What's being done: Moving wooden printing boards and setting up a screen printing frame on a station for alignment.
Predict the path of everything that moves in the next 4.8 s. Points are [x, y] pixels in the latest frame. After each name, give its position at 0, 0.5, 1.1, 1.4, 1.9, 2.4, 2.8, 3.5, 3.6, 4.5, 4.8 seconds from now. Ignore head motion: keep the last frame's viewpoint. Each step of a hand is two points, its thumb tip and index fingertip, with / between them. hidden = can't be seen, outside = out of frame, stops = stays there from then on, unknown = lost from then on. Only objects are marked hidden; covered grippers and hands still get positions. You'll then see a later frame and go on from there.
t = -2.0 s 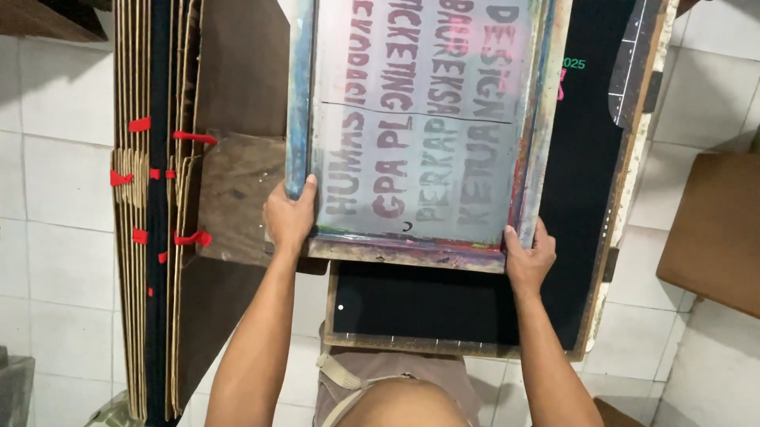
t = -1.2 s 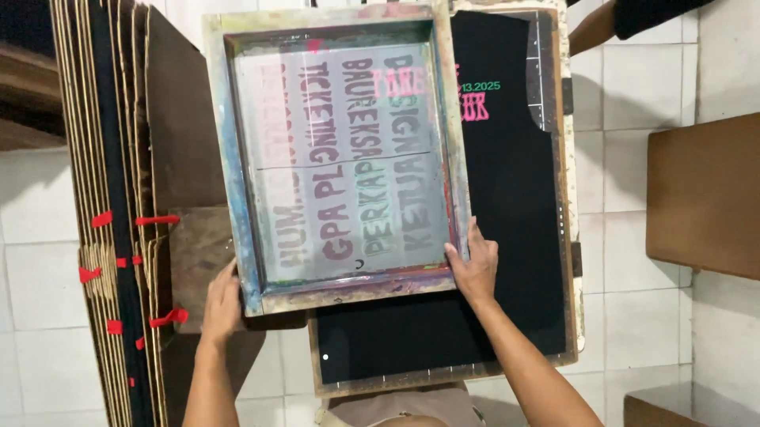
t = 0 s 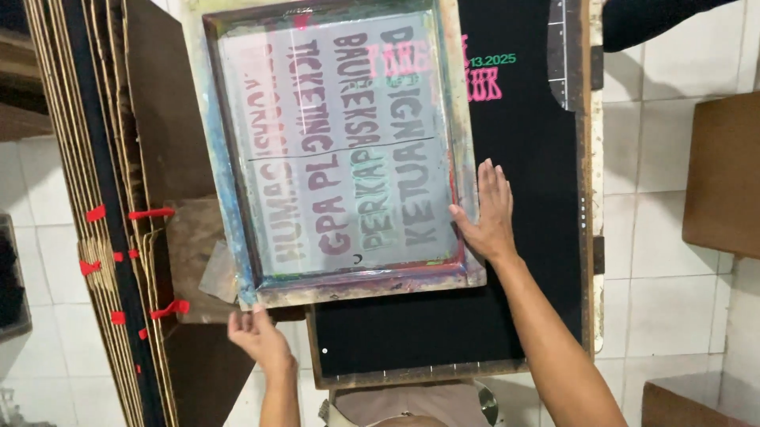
paint-stained wooden screen printing frame: [338, 148] [341, 147] [333, 148] [332, 148] [332, 148] [335, 148] [332, 149] [349, 148] [376, 154] [368, 149] [366, 149]
left hand: [255, 305]/[234, 315] [288, 287]/[290, 302] [288, 290]/[288, 320] [286, 291]/[291, 315] [286, 291]/[291, 314] [288, 292]/[292, 317] [285, 292]/[291, 316] [317, 287]/[260, 307] [366, 283]/[321, 279] [440, 277]/[416, 237] [440, 277]/[415, 239]
right hand: [454, 208]/[481, 166] [516, 197]/[514, 179] [496, 247]/[489, 247] [498, 251]/[486, 243] [494, 250]/[492, 248] [502, 276]/[499, 265] [500, 275]/[495, 273] [500, 272]/[505, 265] [495, 268]/[497, 266] [504, 267]/[500, 269] [506, 262]/[495, 262]

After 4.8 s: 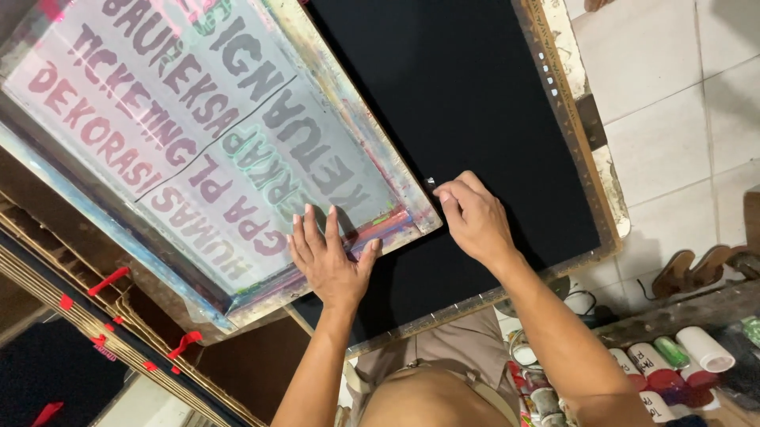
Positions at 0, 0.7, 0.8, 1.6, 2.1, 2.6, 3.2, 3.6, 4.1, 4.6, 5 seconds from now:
paint-stained wooden screen printing frame: [214, 136] [211, 139] [210, 138] [209, 145] [228, 137] [223, 135] [227, 133] [220, 133] [220, 138] [223, 136] [236, 129]
left hand: [380, 239]/[332, 210] [379, 239]/[335, 213] [379, 239]/[335, 213] [376, 243]/[332, 218] [298, 294]/[252, 302] [281, 308]/[292, 300] [290, 303]/[293, 295] [278, 305]/[287, 302] [272, 313]/[280, 303] [274, 306]/[274, 296] [297, 304]/[294, 295]
right hand: [447, 193]/[438, 195] [441, 187]/[438, 191] [443, 191]/[437, 198] [411, 224]/[423, 190] [411, 209]/[421, 180] [387, 207]/[392, 159] [384, 212]/[395, 155] [391, 205]/[399, 152] [384, 207]/[390, 151] [387, 208]/[390, 149] [389, 201]/[392, 149]

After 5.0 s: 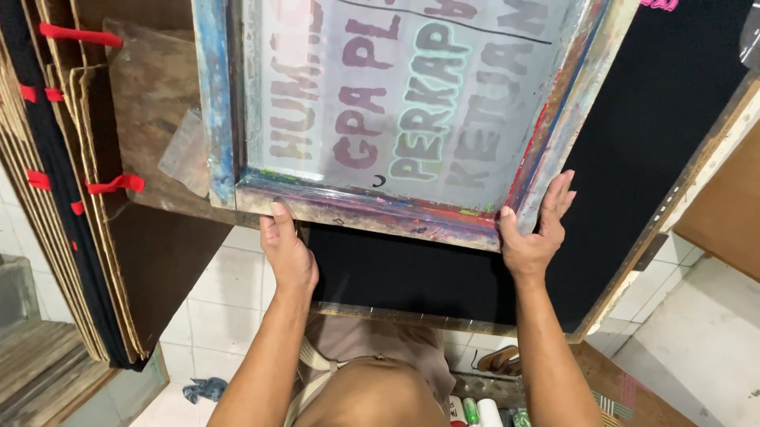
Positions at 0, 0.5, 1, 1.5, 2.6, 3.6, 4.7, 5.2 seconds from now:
left hand: [279, 219]/[275, 207] [279, 221]/[278, 210] [280, 218]/[279, 207] [281, 215]/[279, 204] [284, 216]/[283, 209] [283, 214]/[284, 209] [285, 211]/[286, 213] [325, 200]/[255, 196]

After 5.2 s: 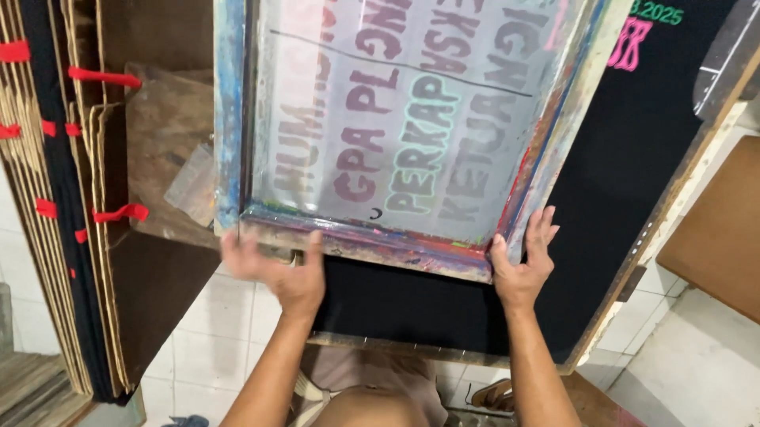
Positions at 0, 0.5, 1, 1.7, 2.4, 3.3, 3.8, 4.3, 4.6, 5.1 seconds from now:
paint-stained wooden screen printing frame: [400, 63] [401, 63] [403, 60] [403, 62] [406, 64] [419, 97] [429, 82] [420, 80] [424, 89] [424, 82]
left hand: [325, 228]/[260, 224] [440, 130]/[404, 53] [442, 128]/[405, 54] [441, 129]/[402, 54] [378, 193]/[361, 145] [342, 275]/[307, 263] [341, 272]/[324, 264] stops
right hand: [495, 236]/[539, 210] [499, 237]/[536, 211] [499, 236]/[535, 211] [500, 237]/[535, 211] [498, 237]/[537, 210] [535, 248]/[580, 216] [639, 279]/[616, 270] [636, 279]/[605, 274] [644, 288]/[618, 279] [649, 288]/[622, 280]

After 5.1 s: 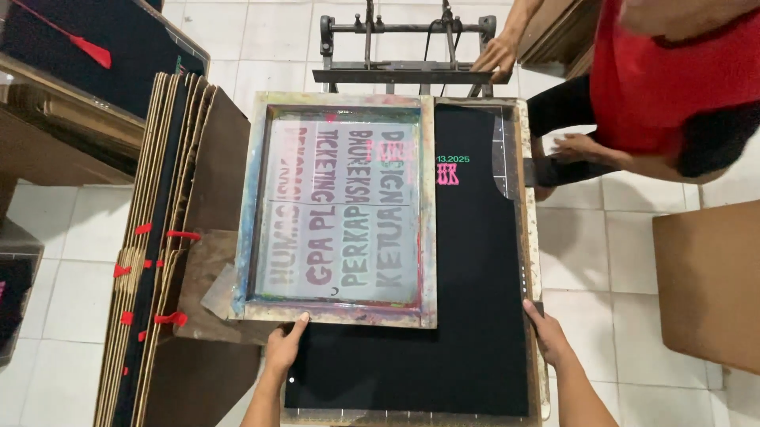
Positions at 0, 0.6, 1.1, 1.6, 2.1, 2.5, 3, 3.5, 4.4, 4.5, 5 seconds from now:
left hand: [306, 315]/[300, 328] [305, 313]/[300, 333] [305, 313]/[301, 331] [306, 314]/[298, 328] [306, 314]/[300, 332] [306, 314]/[301, 330] [308, 315]/[299, 329] [299, 289]/[257, 275] [293, 266]/[260, 247] stops
right hand: [523, 300]/[522, 309] [523, 300]/[521, 311] [521, 299]/[519, 311] [522, 300]/[520, 312] [523, 299]/[521, 311] [523, 300]/[527, 308] [414, 244]/[419, 220] [423, 242]/[420, 214] [406, 240]/[421, 212] stops

